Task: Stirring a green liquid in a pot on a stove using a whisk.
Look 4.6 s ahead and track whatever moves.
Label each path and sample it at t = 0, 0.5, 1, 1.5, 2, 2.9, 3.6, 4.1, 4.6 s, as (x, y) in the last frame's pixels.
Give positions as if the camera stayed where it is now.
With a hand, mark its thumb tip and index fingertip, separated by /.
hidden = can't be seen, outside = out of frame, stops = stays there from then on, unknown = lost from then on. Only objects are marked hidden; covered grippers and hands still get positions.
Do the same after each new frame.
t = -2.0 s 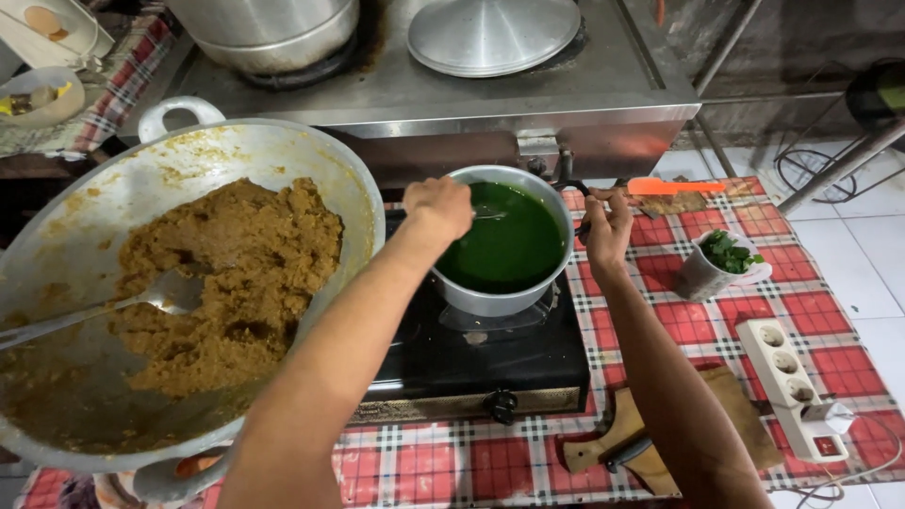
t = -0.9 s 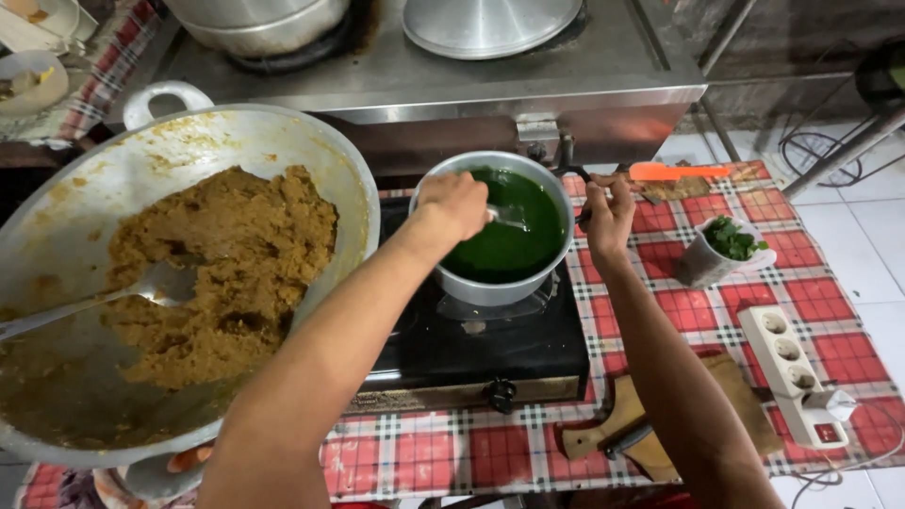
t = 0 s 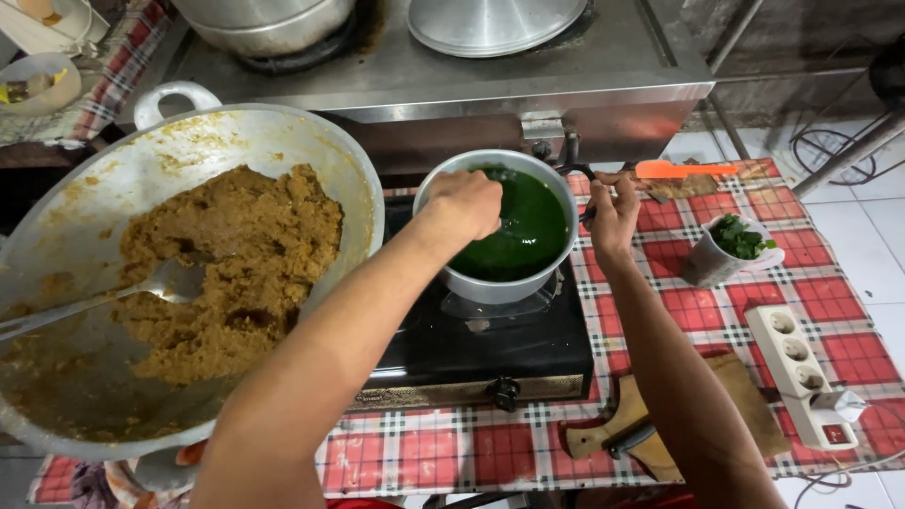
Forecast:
small metal whisk: (503, 223) (501, 236) (499, 248) (474, 200) (464, 248) (484, 214) (508, 205) (458, 206) (481, 253)
left hand: (491, 222)/(483, 215) (434, 206)/(435, 203) (498, 250)/(483, 232) (461, 196)/(453, 186) (459, 244)/(459, 225) (465, 217)/(470, 190) (499, 198)/(490, 186) (434, 208)/(435, 206) (465, 245)/(468, 240)

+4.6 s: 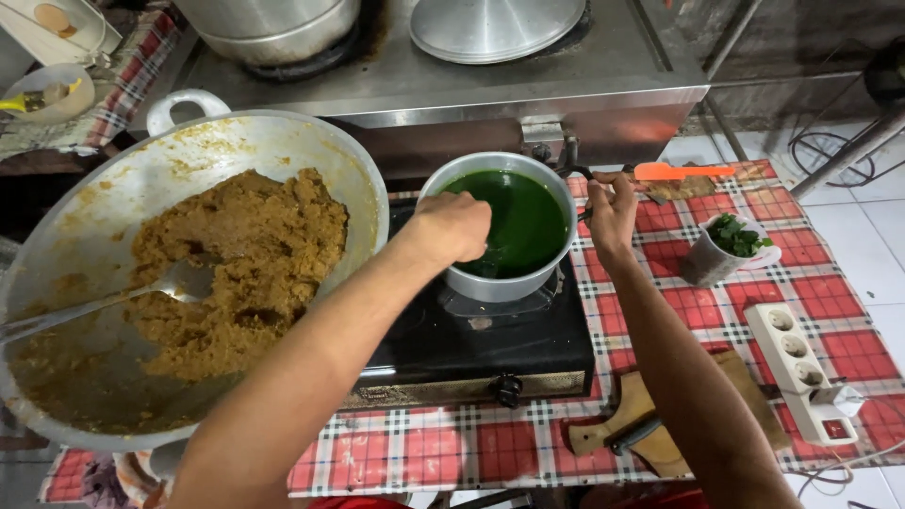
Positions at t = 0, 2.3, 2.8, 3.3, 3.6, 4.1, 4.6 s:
small metal whisk: (484, 250) (489, 245) (489, 236) (489, 227) (487, 233) (483, 244) (503, 200)
left hand: (468, 242)/(471, 238) (487, 242)/(460, 235) (464, 199)/(453, 194) (480, 227)/(472, 220) (457, 216)/(462, 224) (476, 245)/(464, 244) (482, 205)/(478, 210)

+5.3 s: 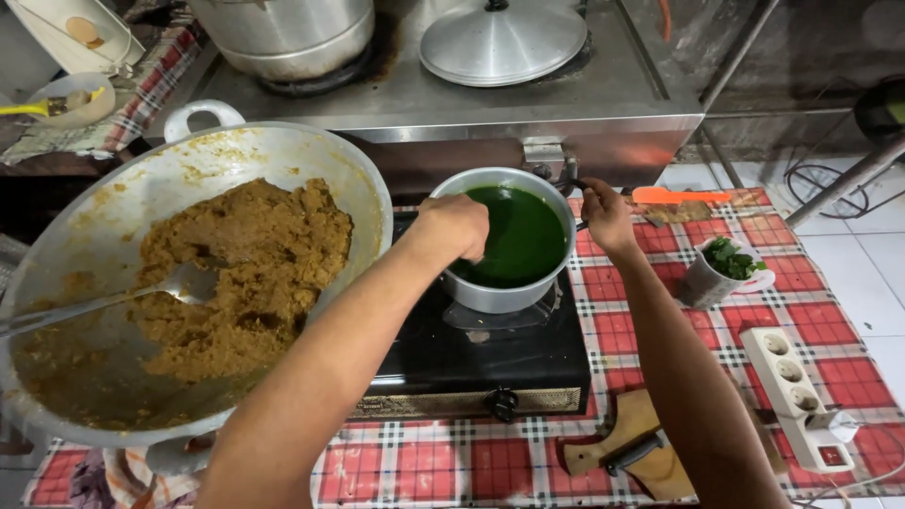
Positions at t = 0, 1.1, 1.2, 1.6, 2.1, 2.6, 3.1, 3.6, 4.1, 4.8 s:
small metal whisk: (475, 259) (491, 255) (505, 246) (487, 218) (494, 222) (501, 226) (461, 236) (503, 242) (500, 230) (497, 214)
left hand: (477, 245)/(468, 237) (493, 262)/(480, 236) (503, 250)/(489, 235) (466, 217)/(464, 220) (470, 235)/(470, 238) (481, 219)/(480, 222) (437, 227)/(439, 228) (492, 246)/(486, 240) (449, 221)/(447, 219) (479, 217)/(474, 213)

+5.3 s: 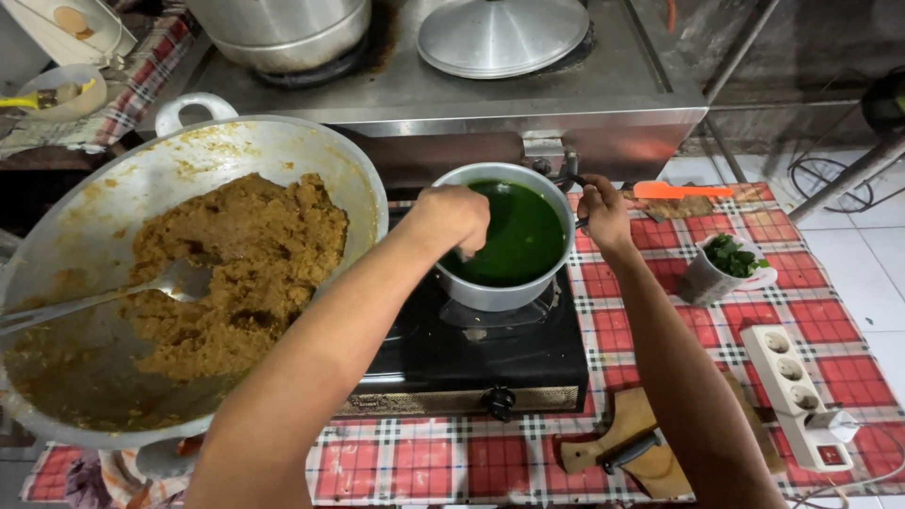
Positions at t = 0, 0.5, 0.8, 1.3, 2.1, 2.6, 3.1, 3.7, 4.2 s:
small metal whisk: (464, 254) (500, 208) (499, 211) (497, 216) hidden hidden (537, 229) (552, 249) (545, 230)
left hand: (470, 247)/(465, 229) (479, 211)/(474, 207) (459, 224)/(459, 223) (492, 218)/(477, 214) (456, 245)/(459, 237) (496, 230)/(498, 221) (498, 255)/(484, 254) (408, 275)/(415, 284) (414, 264)/(419, 273)
right hand: (594, 187)/(579, 181) (595, 187)/(580, 181) (595, 188)/(580, 182) (594, 186)/(580, 181) (584, 186)/(589, 184) (490, 248)/(500, 205) (515, 255)/(532, 238) (555, 256)/(553, 245) (557, 230)/(564, 226)

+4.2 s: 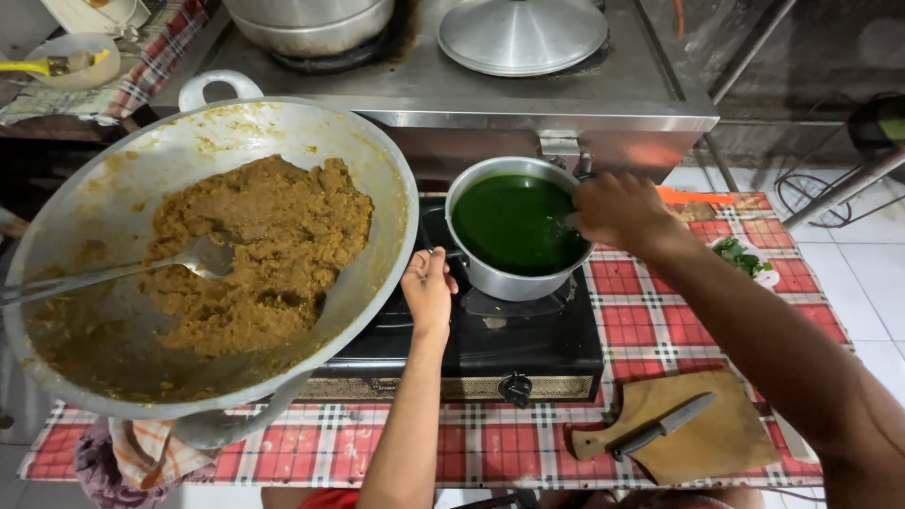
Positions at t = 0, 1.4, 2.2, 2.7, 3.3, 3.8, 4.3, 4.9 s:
small metal whisk: (570, 222) (569, 235) (519, 233) (570, 227) (522, 235) (580, 227) (521, 212) (553, 248)
right hand: (583, 222)/(588, 219) (574, 237)/(579, 232) (520, 241)/(522, 236) (577, 229)/(579, 221) (521, 245)/(523, 238) (586, 223)/(586, 220) (526, 222)/(528, 218) (556, 253)/(559, 242)

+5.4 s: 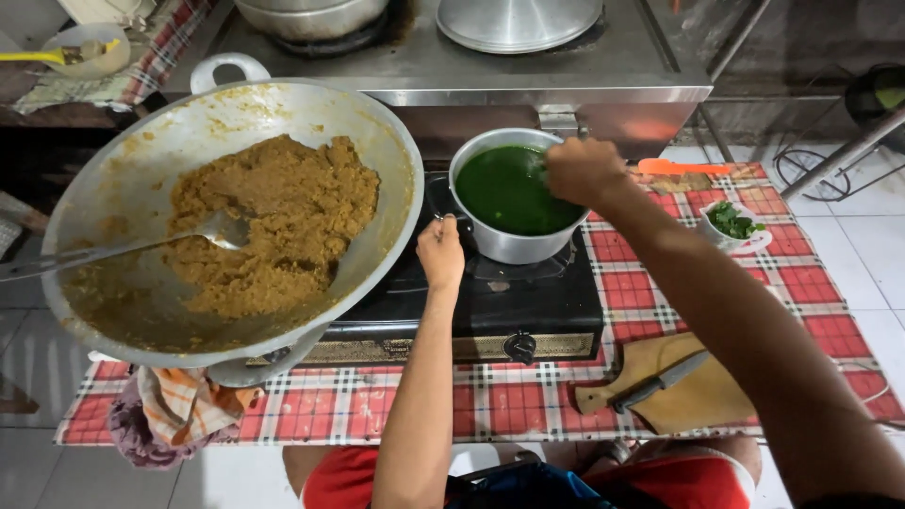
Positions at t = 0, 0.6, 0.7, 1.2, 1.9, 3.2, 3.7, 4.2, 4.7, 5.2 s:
small metal whisk: (543, 173) (548, 210) (562, 206) (530, 169) (554, 206) (583, 177) (517, 184) (553, 210) (542, 170) (525, 204)
right hand: (559, 179)/(564, 174) (552, 209)/(552, 202) (569, 205)/(567, 198) (536, 175)/(547, 163) (565, 209)/(561, 200) (581, 181)/(588, 170) (524, 200)/(526, 194) (559, 210)/(561, 204) (555, 182)/(562, 175) (532, 212)/(533, 204)

